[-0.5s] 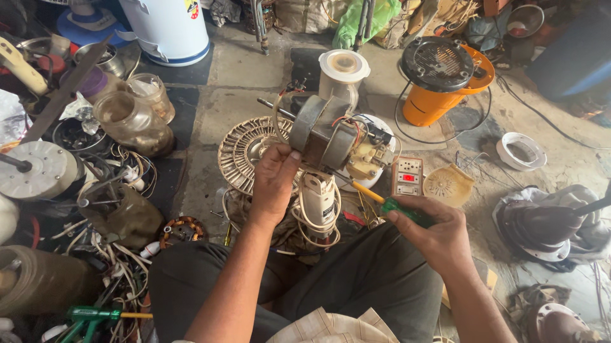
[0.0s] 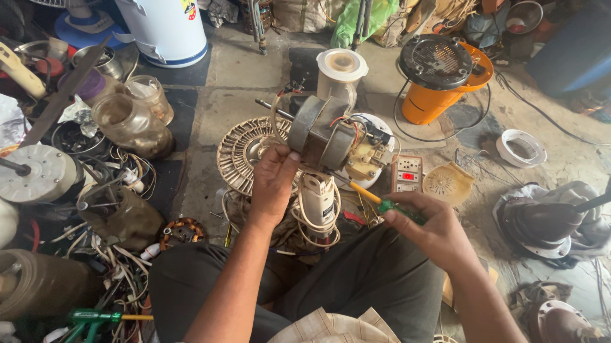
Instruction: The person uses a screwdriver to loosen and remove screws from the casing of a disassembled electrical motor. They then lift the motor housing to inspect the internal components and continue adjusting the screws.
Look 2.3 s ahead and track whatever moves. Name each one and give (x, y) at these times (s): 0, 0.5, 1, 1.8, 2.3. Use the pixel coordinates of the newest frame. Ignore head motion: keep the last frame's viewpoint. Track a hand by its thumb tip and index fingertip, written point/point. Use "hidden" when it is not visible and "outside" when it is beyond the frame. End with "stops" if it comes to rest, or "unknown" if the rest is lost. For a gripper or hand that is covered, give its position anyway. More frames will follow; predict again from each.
green-handled screwdriver with yellow shaft: (380, 202) (381, 200) (379, 193) (373, 196) (365, 204)
right hand: (389, 215)/(388, 199) (389, 210)/(385, 183) (373, 200)/(381, 191) (366, 202)/(375, 190) (366, 209)/(371, 196)

